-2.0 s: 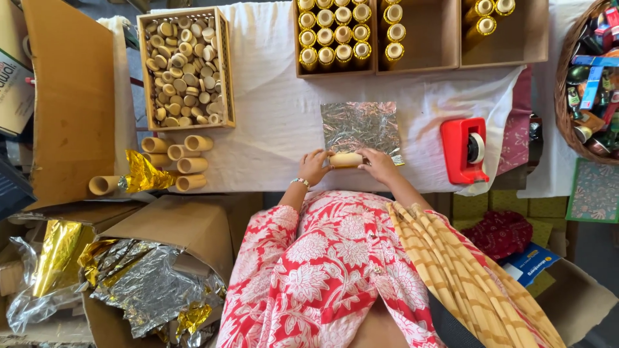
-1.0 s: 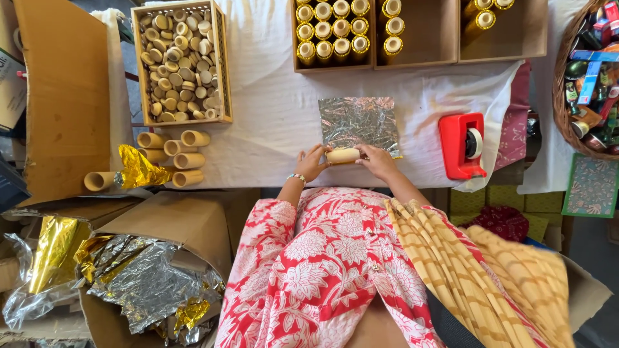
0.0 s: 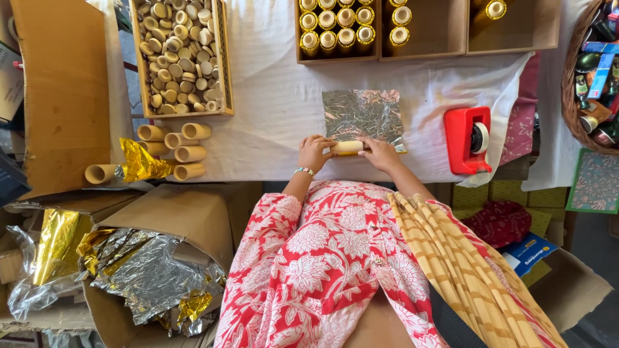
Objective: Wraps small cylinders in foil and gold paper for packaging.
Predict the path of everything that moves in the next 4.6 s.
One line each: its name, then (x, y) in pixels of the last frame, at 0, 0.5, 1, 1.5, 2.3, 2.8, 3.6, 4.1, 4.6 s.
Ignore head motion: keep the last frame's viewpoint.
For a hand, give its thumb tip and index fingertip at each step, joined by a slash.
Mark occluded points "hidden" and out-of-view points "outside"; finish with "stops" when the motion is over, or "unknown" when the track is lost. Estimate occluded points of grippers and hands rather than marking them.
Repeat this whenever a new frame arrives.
gold and silver foil sheet: (363, 120) (362, 121) (360, 125) (360, 127) (359, 127) (360, 135) stops
left hand: (337, 154)/(335, 143) (336, 149)/(335, 141) (337, 152)/(335, 144) (337, 154)/(335, 150) (334, 164)/(334, 147) stops
right hand: (358, 153)/(358, 139) (361, 151)/(363, 148) (360, 158)/(354, 152) (359, 155)/(352, 148) (356, 155)/(351, 143) (362, 156)/(368, 139) (397, 144)/(401, 139) (393, 136)/(401, 139) (400, 142)/(400, 141)

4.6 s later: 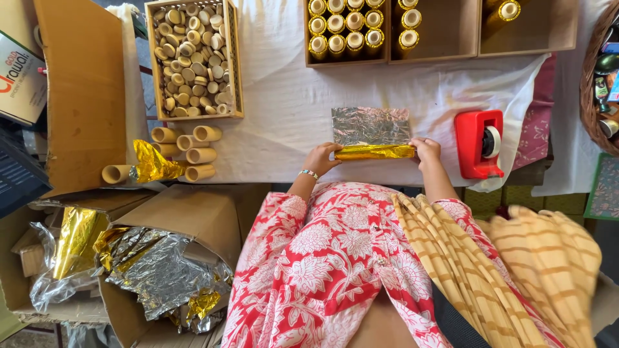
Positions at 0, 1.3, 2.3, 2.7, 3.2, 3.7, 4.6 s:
right hand: (412, 139)/(412, 139) (366, 158)/(360, 144) (367, 160)/(362, 145) (368, 158)/(362, 144) (366, 161)/(362, 144) stops

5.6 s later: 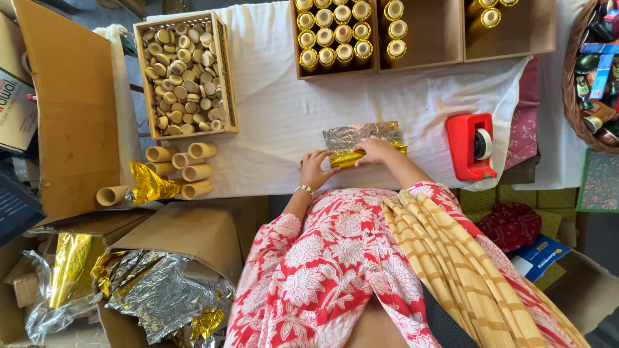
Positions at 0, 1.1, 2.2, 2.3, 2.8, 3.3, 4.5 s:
gold and silver foil sheet: (364, 143) (363, 145) (364, 157) (364, 157) (366, 154) (362, 152) (359, 154)
left hand: (339, 172)/(332, 155) (330, 161)/(320, 162) (336, 180)/(333, 163) (338, 181)/(336, 165) (334, 170)/(335, 158) stops

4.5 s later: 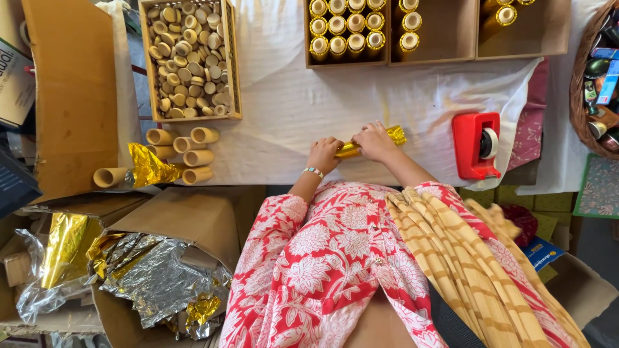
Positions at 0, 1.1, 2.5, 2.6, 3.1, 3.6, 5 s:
gold and silver foil sheet: (366, 144) (367, 137) (368, 144) (365, 144) (376, 146) (355, 122) (353, 138)
left hand: (339, 160)/(343, 146) (340, 150)/(342, 137) (346, 146)/(351, 135) (348, 152)/(351, 139) (347, 153)/(354, 133) (360, 143)/(356, 128) (339, 147)/(340, 135)
right hand: (360, 150)/(355, 142) (360, 150)/(356, 133) (362, 155)/(361, 130) (368, 155)/(375, 130) (424, 141)/(434, 139) (430, 144)/(437, 143) (373, 149)/(371, 141)

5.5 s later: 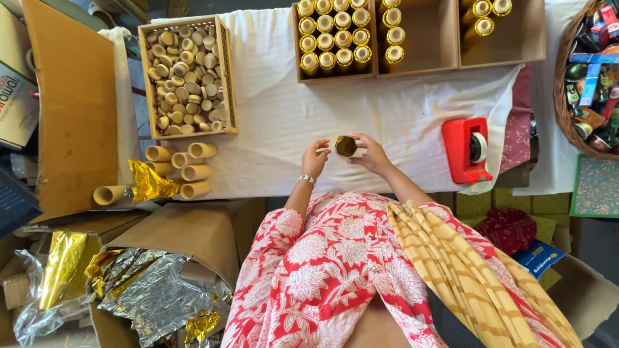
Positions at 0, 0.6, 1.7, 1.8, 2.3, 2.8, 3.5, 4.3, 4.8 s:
left hand: (330, 150)/(331, 142) (334, 159)/(335, 148) (342, 157)/(342, 143) (343, 160)/(345, 144) (341, 156)/(340, 148) (344, 153)/(341, 149) (344, 150)/(344, 145) stops
right hand: (349, 160)/(350, 136) (343, 158)/(349, 139) (354, 154)/(354, 149) (354, 152)/(353, 146) (350, 158)/(351, 148) (351, 154)/(355, 147) (354, 151)/(353, 144) (352, 159)/(350, 153) (352, 148)/(357, 144)

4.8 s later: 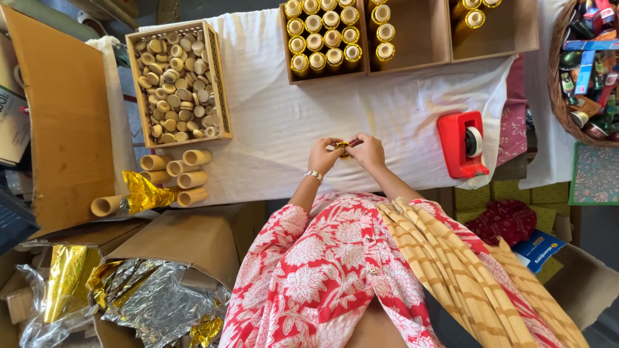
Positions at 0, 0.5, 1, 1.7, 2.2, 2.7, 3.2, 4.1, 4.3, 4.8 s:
small round wooden cap: hidden hidden hidden hidden hidden (321, 137) (338, 155) stops
left hand: (340, 150)/(341, 141) (340, 149)/(339, 141) (327, 142)/(327, 136) (184, 77)/(164, 59) (175, 76)/(169, 65) (323, 143)/(319, 129) (343, 162)/(340, 148) (339, 160)/(337, 148) (340, 161)/(338, 150) (337, 155)/(334, 145)
right hand: (347, 147)/(351, 143) (345, 147)/(349, 143) (345, 148)/(344, 140) (348, 144)/(347, 134) (343, 143)/(341, 133) (340, 150)/(339, 142) (350, 148)/(345, 147) stops

